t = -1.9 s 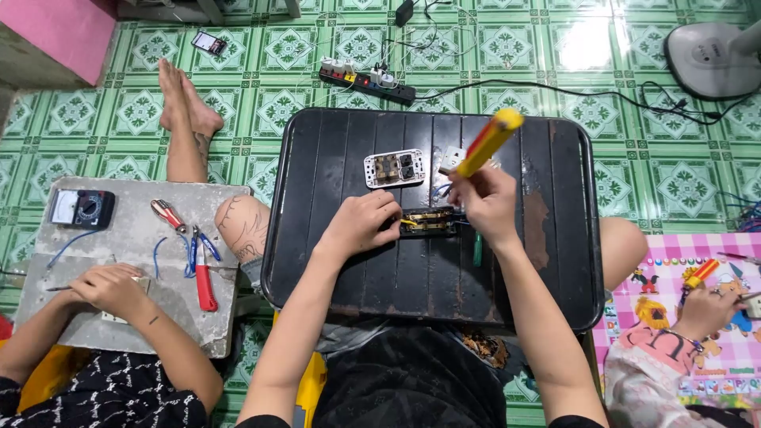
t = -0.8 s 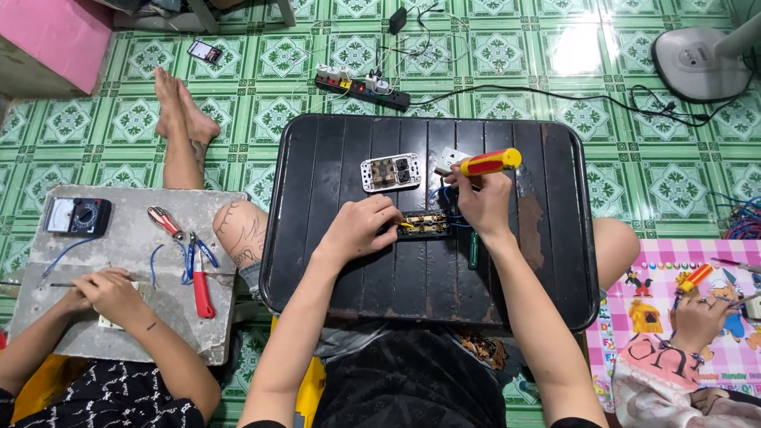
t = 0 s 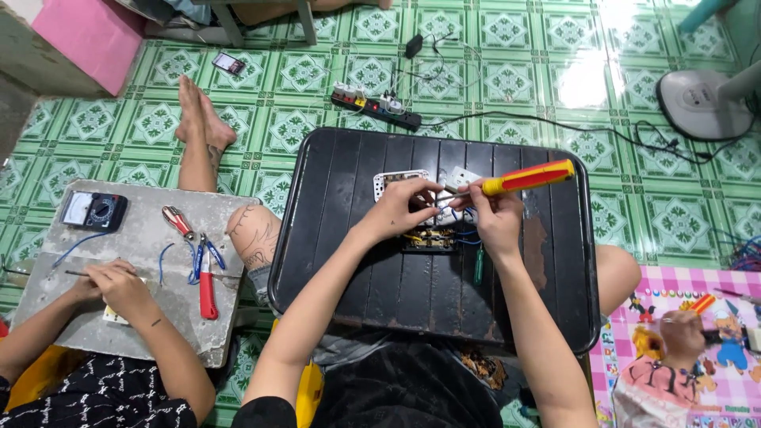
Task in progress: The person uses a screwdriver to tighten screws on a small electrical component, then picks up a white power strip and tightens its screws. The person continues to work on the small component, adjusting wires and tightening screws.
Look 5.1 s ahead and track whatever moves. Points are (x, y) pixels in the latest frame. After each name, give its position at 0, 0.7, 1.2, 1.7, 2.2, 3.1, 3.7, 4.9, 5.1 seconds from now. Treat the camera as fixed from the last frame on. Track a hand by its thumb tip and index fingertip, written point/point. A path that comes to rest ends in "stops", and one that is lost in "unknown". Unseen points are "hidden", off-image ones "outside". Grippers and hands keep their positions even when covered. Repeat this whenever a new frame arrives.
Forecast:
yellow and red screwdriver: (502, 184) (515, 187) (507, 188) (507, 193) (481, 192) (475, 207) (485, 204) stops
left hand: (436, 212)/(441, 191) (431, 201)/(432, 192) (433, 200)/(433, 191) (430, 197)/(430, 184) (409, 233)/(410, 224) (419, 249)/(418, 241) (416, 241)/(414, 246) (421, 244)/(421, 242) (422, 242)/(422, 242)
right hand: (475, 186)/(470, 187) (482, 187)/(478, 185) (476, 186)/(472, 185) (474, 188)/(470, 188) (451, 204)/(449, 210) (443, 217)/(441, 224) (451, 212)/(448, 219) stops

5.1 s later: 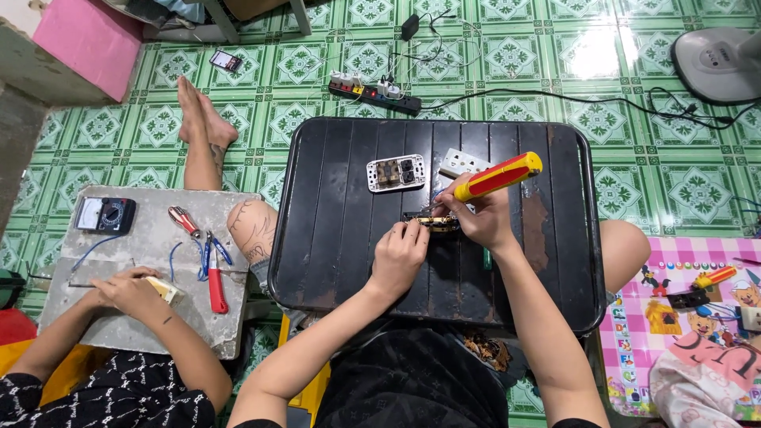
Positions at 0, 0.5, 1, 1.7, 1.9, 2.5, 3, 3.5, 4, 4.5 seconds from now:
yellow and red screwdriver: (476, 187) (473, 185) (447, 198) (436, 210) (433, 215) (423, 212) (433, 203) stops
left hand: (420, 230)/(420, 229) (418, 239)/(416, 231) (404, 227)/(405, 227) stops
right hand: (440, 194)/(439, 201) (439, 197)/(437, 204) (424, 210)/(423, 217) (419, 220)/(420, 227) (416, 225)/(420, 232) (413, 225)/(415, 226) (419, 225)/(414, 219) (415, 229)/(411, 216) (420, 223)/(414, 220) (417, 224)/(421, 226)

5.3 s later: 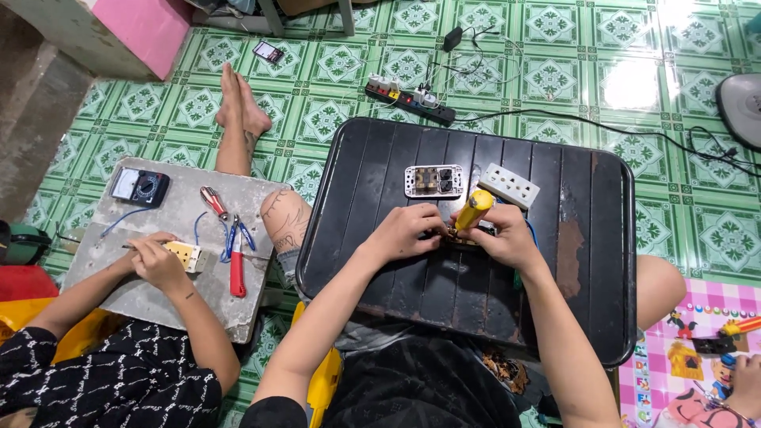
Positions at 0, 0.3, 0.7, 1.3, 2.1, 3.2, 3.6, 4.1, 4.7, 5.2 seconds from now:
yellow and red screwdriver: (470, 213) (469, 217) (467, 212) (466, 216) (469, 217) (541, 174) (570, 178) (547, 176) (566, 177) (575, 183)
black socket base with brass contacts: (454, 237) (454, 237) (456, 238) (455, 238) (457, 234) (475, 238) stops
left hand: (441, 236)/(435, 234) (441, 236)/(437, 235) (443, 236)/(436, 235) (442, 236)/(436, 234) (442, 234)/(439, 233) (475, 244)/(475, 222) (474, 209)/(472, 208) (475, 203)/(481, 206) (494, 225)/(503, 212) (497, 223)/(504, 209)
right hand: (456, 230)/(466, 232) (450, 237)/(462, 237) (450, 232)/(461, 233) (449, 234)/(462, 236) (450, 234)/(460, 229) (525, 188)/(521, 179) (546, 182)/(555, 178) (529, 182)/(539, 179) (544, 182)/(545, 178) (553, 187)/(552, 178)

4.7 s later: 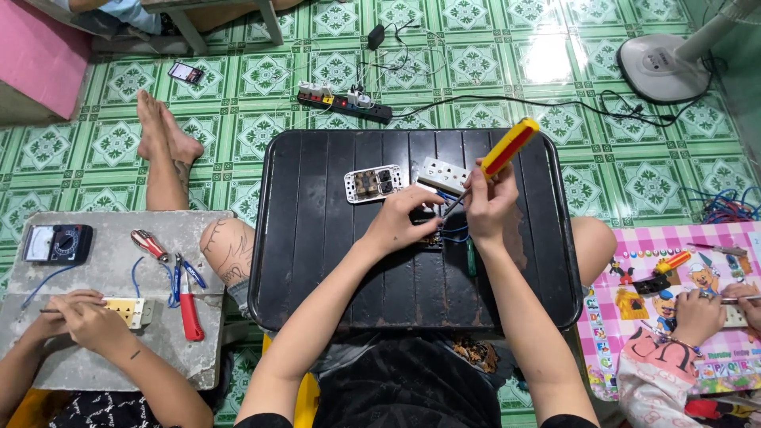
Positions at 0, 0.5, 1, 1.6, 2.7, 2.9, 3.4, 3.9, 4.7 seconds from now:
yellow and red screwdriver: (495, 160) (503, 165) (502, 163) (464, 181) (431, 213) (431, 212) (442, 216) (437, 232) (430, 221)
black socket base with brass contacts: (424, 237) (424, 237) (424, 237) (419, 226) (414, 230) stops
left hand: (439, 218)/(444, 203) (441, 215)/(445, 201) (438, 208)/(445, 199) (430, 247)/(438, 207) (415, 247)/(416, 222) (420, 247)/(421, 222) (430, 244)/(425, 221) (429, 246)/(433, 217) (427, 241)/(436, 212)
right hand: (476, 169)/(477, 164) (484, 172)/(482, 164) (483, 169)/(484, 160) (443, 197)/(440, 182) (417, 228)/(430, 229) (412, 231)/(429, 230) (423, 239)/(424, 233) (425, 249)/(423, 244) (421, 243)/(424, 244)

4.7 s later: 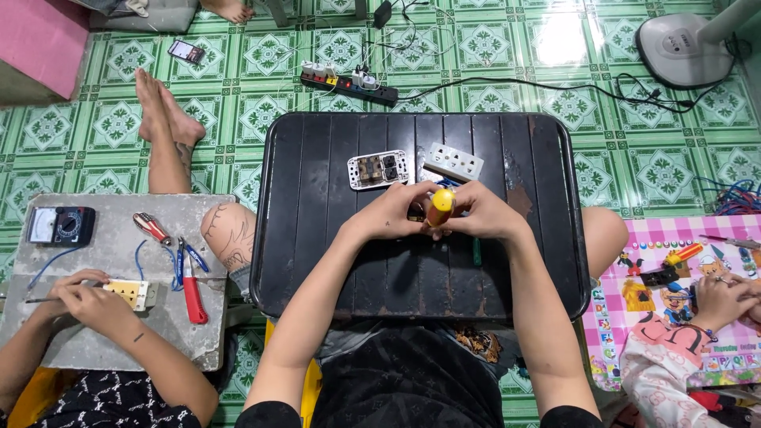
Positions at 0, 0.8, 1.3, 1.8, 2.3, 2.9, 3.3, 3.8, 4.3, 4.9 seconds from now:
yellow and red screwdriver: (439, 210) (448, 215) (436, 221) (443, 220) (501, 140) (499, 168) (488, 169) stops
black socket base with brass contacts: (417, 214) (419, 215) (418, 217) (420, 223) (428, 222) (427, 216) (420, 189) (360, 143) (377, 148) (397, 162)
left hand: (434, 230)/(444, 200) (435, 229)/(447, 207) (434, 233)/(436, 207) (428, 243)/(416, 213) (430, 247)/(438, 204) (424, 235)/(442, 190) (424, 209)/(420, 155) (352, 157)/(345, 108) (357, 154)/(360, 108) (394, 150)/(399, 124)
right hand: (428, 233)/(432, 233) (427, 240)/(430, 227) (437, 232)/(428, 216) (436, 231)/(427, 223) (482, 154)/(496, 138) (487, 171)/(496, 160) (466, 183)/(469, 151) (460, 185)/(461, 171) (458, 185)/(457, 171) (454, 185)/(459, 165)

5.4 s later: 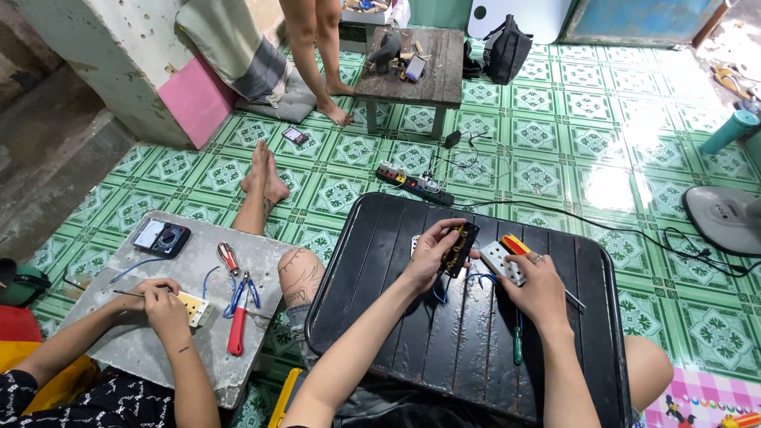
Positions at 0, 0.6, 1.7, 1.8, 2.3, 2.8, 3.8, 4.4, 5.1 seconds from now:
black socket base with brass contacts: (458, 247) (455, 242) (468, 240) (469, 240) (474, 241) (476, 239) (463, 243) (460, 243) (429, 242)
white power strip cover: (503, 263) (508, 249) (484, 251) (484, 251) (484, 260) (485, 260) (473, 255) (474, 251) (435, 237)
left hand: (457, 232)/(466, 220) (443, 226)/(453, 209) (472, 256)/(473, 219) (472, 256)/(476, 221) (465, 253)/(480, 225) (465, 255)/(482, 226) (465, 249)/(474, 220) (470, 258)/(461, 224) (457, 258)/(453, 236)
right hand: (503, 278)/(508, 262) (504, 264)/(520, 244) (475, 272)/(495, 251) (475, 272)/(496, 253) (468, 275)/(489, 257) (470, 274)/(491, 258) (463, 276)/(492, 253) (475, 276)/(492, 250) (494, 265)/(504, 248)

